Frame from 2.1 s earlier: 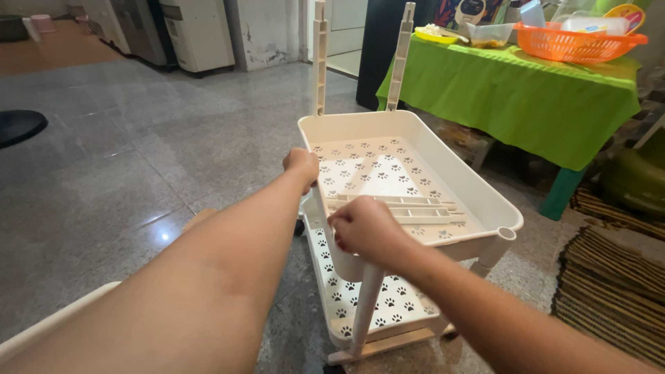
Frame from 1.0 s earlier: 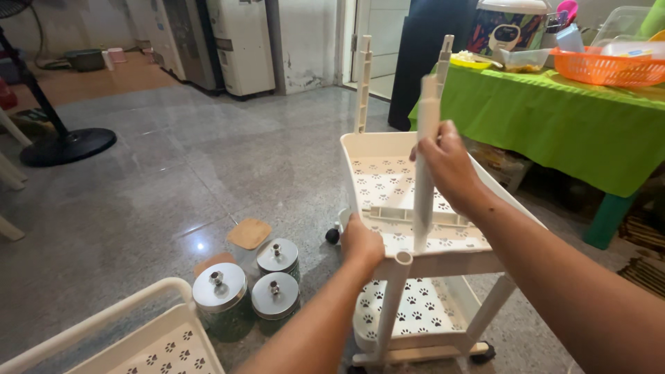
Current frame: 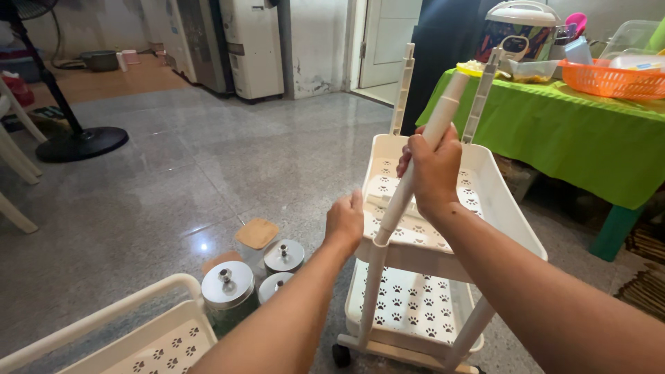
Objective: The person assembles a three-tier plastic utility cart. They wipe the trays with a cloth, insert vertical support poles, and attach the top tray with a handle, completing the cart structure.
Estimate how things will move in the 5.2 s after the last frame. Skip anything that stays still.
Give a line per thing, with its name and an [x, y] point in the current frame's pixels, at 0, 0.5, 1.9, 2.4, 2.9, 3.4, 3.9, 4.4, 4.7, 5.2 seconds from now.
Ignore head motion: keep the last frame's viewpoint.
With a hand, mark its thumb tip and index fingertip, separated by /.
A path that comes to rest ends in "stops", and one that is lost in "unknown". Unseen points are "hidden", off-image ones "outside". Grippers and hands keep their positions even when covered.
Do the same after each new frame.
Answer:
white wheeled utility cart: [431, 255] [429, 258] [425, 241] [423, 232] [425, 233] [426, 237] [419, 226] [440, 226] [451, 230] [456, 229]
white support pole: [421, 158] [389, 162] [378, 155] [375, 144] [380, 142] [381, 127] stops
white support pole: [412, 207] hidden [418, 199] [425, 206] [469, 170] [502, 141] [511, 146] [488, 146] [468, 152] [457, 155]
left hand: [360, 193]/[363, 208] [358, 156]/[398, 182] [360, 154]/[384, 190] [356, 148]/[376, 172] [350, 145]/[376, 167] [399, 206]/[368, 225] [434, 213]/[379, 230] [416, 211]/[411, 222] [409, 211]/[406, 219] [402, 211]/[395, 199]
right hand: [411, 139]/[422, 132] [370, 156]/[379, 162] [419, 205]/[423, 185] [443, 221]/[443, 213] [456, 189]/[458, 191] [471, 170]/[468, 162] [477, 170]/[479, 164] [454, 172]/[456, 167] [438, 183]/[440, 178] [433, 167]/[429, 151]

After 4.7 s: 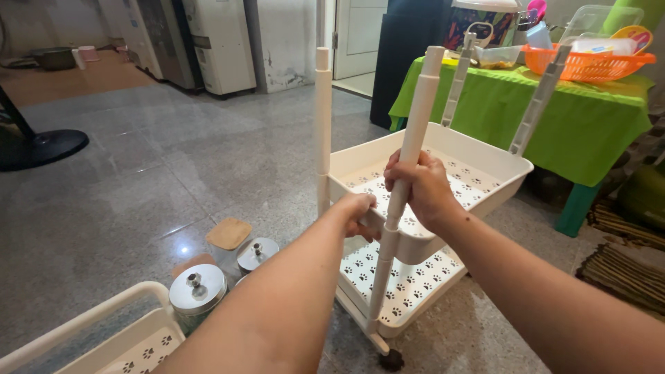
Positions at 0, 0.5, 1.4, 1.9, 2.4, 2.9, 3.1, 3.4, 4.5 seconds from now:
white wheeled utility cart: [416, 218] [417, 217] [418, 228] [415, 220] [417, 220] [415, 219] [421, 224] [441, 241] [448, 251]
white support pole: [414, 138] [402, 143] [404, 151] [399, 153] [401, 154] [406, 156] [397, 158] [369, 160] [338, 162]
left hand: [374, 201]/[372, 210] [362, 203]/[357, 190] [423, 175]/[415, 185] [417, 169]/[411, 189] [417, 182]/[414, 194] [409, 201]/[404, 208] [402, 204]/[395, 209] [379, 202]/[376, 203] [317, 202]/[305, 200]
right hand: [393, 172]/[394, 167] [384, 156]/[381, 140] [390, 99]/[405, 113] [389, 99]/[394, 114] [410, 121]/[390, 137] [443, 239]/[445, 229] [436, 242]/[436, 235] [408, 254]/[418, 251] [432, 238]/[425, 226]

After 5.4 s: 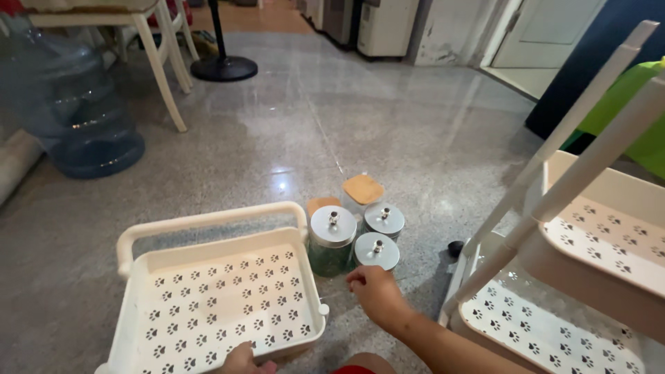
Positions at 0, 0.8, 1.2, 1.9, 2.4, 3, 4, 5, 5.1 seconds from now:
white tray with handle: [216, 301] [207, 300] [175, 287] [261, 130] outside outside outside outside outside
left hand: [251, 337]/[256, 338] [240, 338]/[246, 335] [225, 314]/[227, 306] [293, 188]/[301, 190] [221, 61]/[199, 97] outside outside outside outside
right hand: [355, 285]/[350, 282] [320, 289]/[318, 284] [290, 247]/[307, 237] [416, 157]/[420, 140] [643, 38]/[625, 38] outside outside outside outside

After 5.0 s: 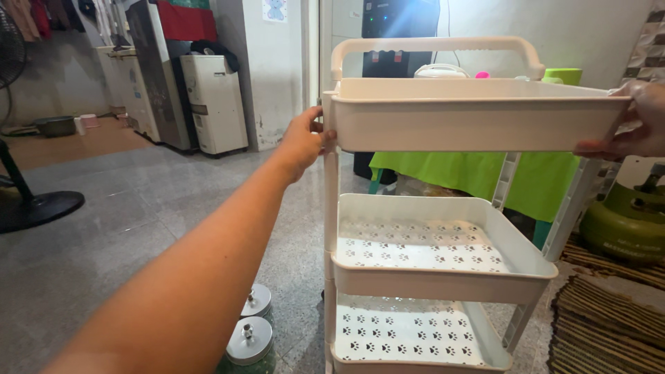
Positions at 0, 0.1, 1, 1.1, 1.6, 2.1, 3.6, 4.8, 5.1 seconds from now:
white wheeled utility cart: [431, 265] [431, 265] [431, 265] [431, 265] [430, 271] [425, 273] [452, 255] [442, 244] [443, 240]
white support pole: [330, 192] [330, 192] [330, 192] [330, 192] [330, 205] [328, 218] [404, 224] [412, 197] [417, 192]
white tray with handle: [468, 112] [466, 111] [465, 117] [459, 115] [457, 115] [440, 119] [464, 115] [453, 112] [457, 108]
left hand: [336, 132]/[331, 109] [335, 130]/[331, 108] [335, 140]/[337, 132] [335, 148]/[336, 141] [339, 167]/[335, 160] [345, 170]/[337, 165] [432, 185]/[426, 193] [433, 177]/[431, 182] [436, 176]/[432, 181]
right hand: [599, 110]/[591, 118] [605, 107]/[596, 116] [606, 93]/[604, 115] [574, 75]/[590, 100] [320, 80]/[346, 89] [315, 116]/[335, 94] [410, 120]/[422, 115] [410, 109]/[428, 115] [412, 106]/[429, 114]

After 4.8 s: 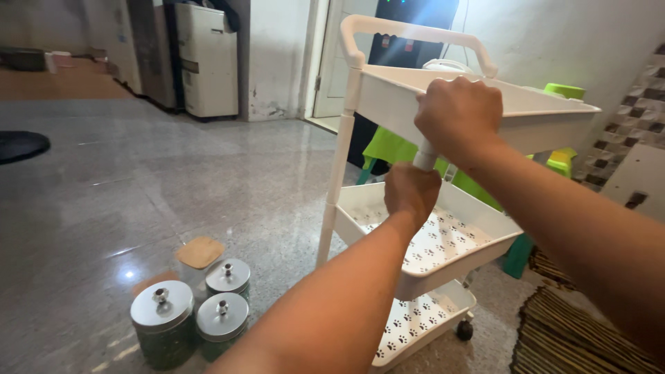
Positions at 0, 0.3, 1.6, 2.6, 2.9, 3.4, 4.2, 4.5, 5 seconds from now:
white wheeled utility cart: [431, 244] [432, 241] [409, 237] [415, 240] [420, 241] [413, 248] [411, 252] [406, 249] [406, 252]
white support pole: [341, 154] [341, 154] [341, 154] [367, 192] [373, 193] [372, 205] [375, 181] [359, 216] [362, 193]
white support pole: [416, 192] [422, 188] [412, 216] [463, 241] stops
white tray with handle: [462, 109] [467, 106] [427, 104] [467, 115] [473, 124] [468, 128] [466, 128] [457, 130] [460, 130]
left hand: [432, 174]/[428, 179] [435, 173]/[429, 179] [453, 169]/[441, 180] [399, 172]/[384, 163] [403, 169]/[395, 175] [406, 181]/[399, 187] [399, 176]/[392, 182] [404, 183]/[399, 191] [397, 175]/[391, 183]
right hand: [421, 98]/[438, 108] [424, 96]/[440, 107] [419, 99]/[442, 113] [521, 114]/[529, 120] [412, 94]/[442, 89] [365, 81]/[385, 78] [378, 78]/[394, 87] [378, 81]/[392, 86] [383, 79]/[397, 82]

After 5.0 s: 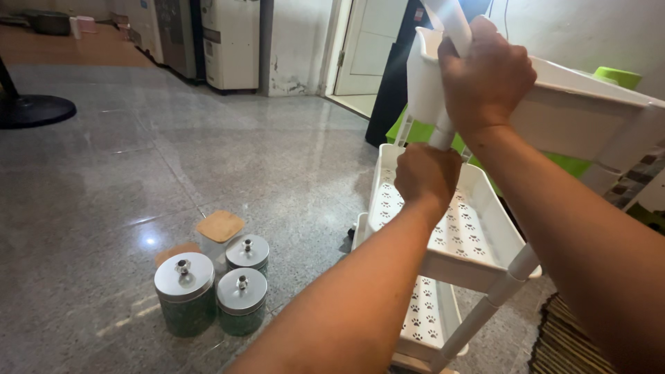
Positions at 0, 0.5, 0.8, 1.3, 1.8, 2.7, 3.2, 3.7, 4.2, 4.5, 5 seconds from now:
white wheeled utility cart: [452, 234] [452, 231] [457, 227] [470, 227] [466, 229] [455, 219] [477, 224] [475, 230] [458, 228] [463, 226] [449, 223]
white support pole: [431, 166] [423, 194] [444, 157] [443, 182] [453, 181] [398, 142] [432, 109] stops
white support pole: [535, 249] [535, 249] [535, 249] [535, 249] [535, 249] [535, 249] [455, 161] [399, 153] [376, 152] [389, 117] [389, 117]
white tray with handle: [530, 104] [528, 102] [536, 98] [553, 91] [527, 85] [518, 70] [554, 66] [583, 82] [522, 85] [528, 82] [519, 70]
left hand: [452, 151]/[443, 160] [465, 160]/[457, 167] [465, 153]/[452, 160] [463, 159]/[454, 168] [456, 158]/[447, 168] [406, 151]/[364, 135] [488, 150]/[437, 131] [411, 123]/[391, 115] [382, 114]/[367, 111] [407, 137]/[367, 120] [577, 207]/[553, 177]
right hand: [451, 40]/[467, 44] [459, 48]/[468, 52] [461, 46]/[476, 51] [449, 51]/[479, 48] [571, 101]/[586, 94] [560, 119]/[586, 90] [469, 84]/[488, 87] [439, 70]/[472, 56] [595, 115]/[637, 99] [588, 113]/[635, 97] [502, 92]/[546, 80]

